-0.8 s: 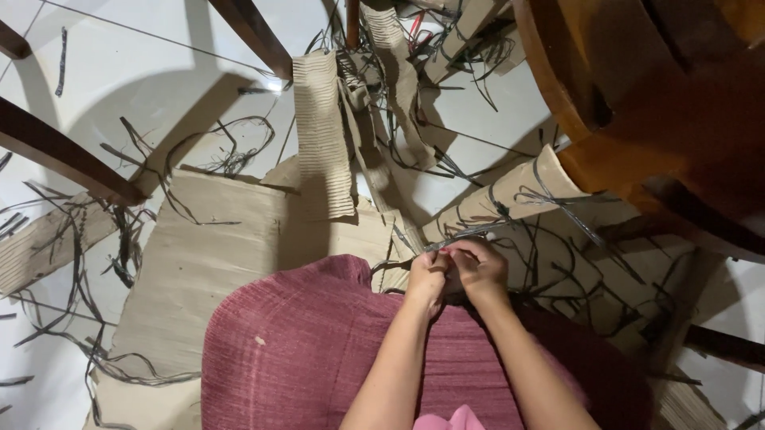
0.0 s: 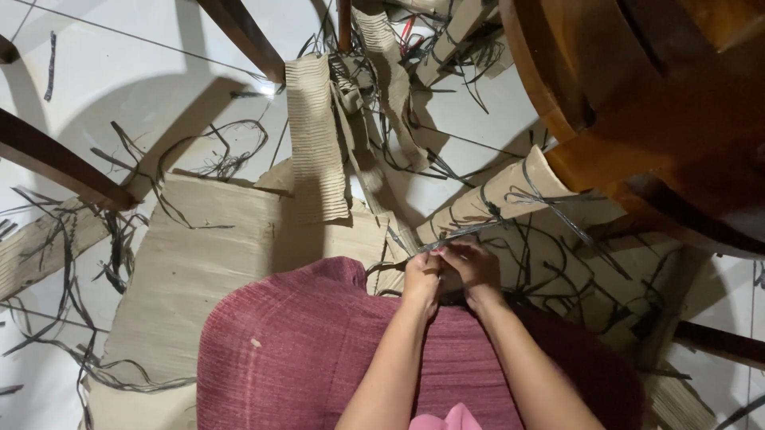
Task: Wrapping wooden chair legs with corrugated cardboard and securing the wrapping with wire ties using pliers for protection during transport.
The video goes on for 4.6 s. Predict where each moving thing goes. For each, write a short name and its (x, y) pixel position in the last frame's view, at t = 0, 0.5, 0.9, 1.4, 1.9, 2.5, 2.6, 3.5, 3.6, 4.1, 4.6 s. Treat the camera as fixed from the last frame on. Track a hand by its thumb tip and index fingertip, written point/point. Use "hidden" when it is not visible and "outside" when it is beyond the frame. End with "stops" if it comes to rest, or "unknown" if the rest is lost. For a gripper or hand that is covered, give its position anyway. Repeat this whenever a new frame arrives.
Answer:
gray plastic tie strip: (435, 245) (434, 244) (430, 245) (432, 244) (431, 247) (429, 242) (426, 242) (414, 248) stops
gray plastic tie strip with long ends: (544, 199) (544, 199) (544, 199) (544, 199) (544, 199) (544, 199) (544, 199) (491, 194) (493, 194) (502, 203) (509, 211)
left hand: (436, 249)/(447, 253) (436, 247)/(444, 249) (432, 248)/(434, 252) (447, 250)/(436, 242) (441, 246)/(437, 249) (429, 250)/(424, 247) (428, 249)/(424, 244) (456, 322)/(443, 320) (453, 323)/(443, 323) (451, 320)/(444, 326) (454, 323)/(449, 326)
right hand: (441, 248)/(451, 243) (439, 242)/(441, 242) (446, 251)/(447, 246) (441, 248)/(457, 237) (443, 254)/(444, 253) (451, 254)/(453, 249) (453, 254)/(457, 247) (481, 231)/(484, 224) (478, 233)/(476, 212) (529, 232)/(528, 230) (565, 243)/(570, 234)

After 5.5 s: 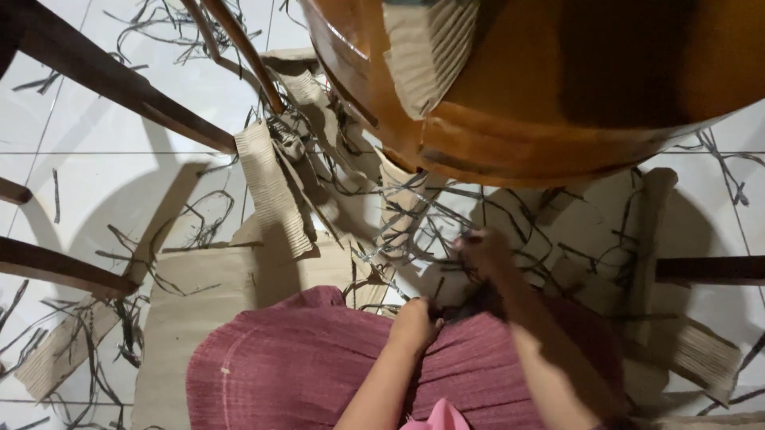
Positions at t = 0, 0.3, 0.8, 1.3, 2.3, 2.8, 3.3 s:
metal scissors: hidden hidden (448, 285) (440, 271) (424, 259) (423, 260) (415, 253)
left hand: (442, 323)/(432, 311) (455, 298)/(438, 281) (439, 260)/(456, 272) (417, 285)/(426, 294) (416, 265)/(416, 282) (413, 272)/(411, 289) (413, 262)/(420, 272)
right hand: (457, 244)/(470, 251) (468, 227)/(470, 238) (472, 212)/(474, 239) (502, 213)/(494, 219) (467, 232)/(465, 245) (463, 256)/(467, 252) (513, 215)/(509, 222)

